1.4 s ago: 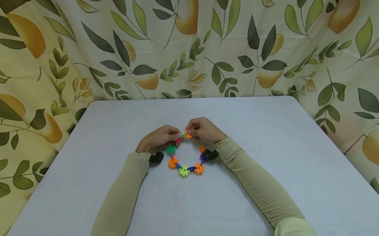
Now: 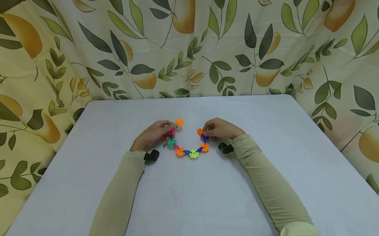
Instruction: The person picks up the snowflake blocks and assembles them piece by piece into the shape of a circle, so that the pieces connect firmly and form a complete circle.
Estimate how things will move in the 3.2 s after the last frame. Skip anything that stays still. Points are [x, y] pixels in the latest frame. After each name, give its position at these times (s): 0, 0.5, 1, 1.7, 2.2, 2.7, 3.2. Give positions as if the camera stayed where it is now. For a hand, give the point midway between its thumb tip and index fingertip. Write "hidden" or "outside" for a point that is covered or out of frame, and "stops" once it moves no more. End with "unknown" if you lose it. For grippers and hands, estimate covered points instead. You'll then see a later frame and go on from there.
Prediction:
colorful snowflake block chain: [188, 140] [188, 140] [188, 142] [188, 145] [187, 147] stops
left hand: [182, 128] [183, 128] [185, 129] [187, 131] [187, 133] stops
right hand: [210, 134] [207, 130] [202, 130] [199, 132] [197, 134] stops

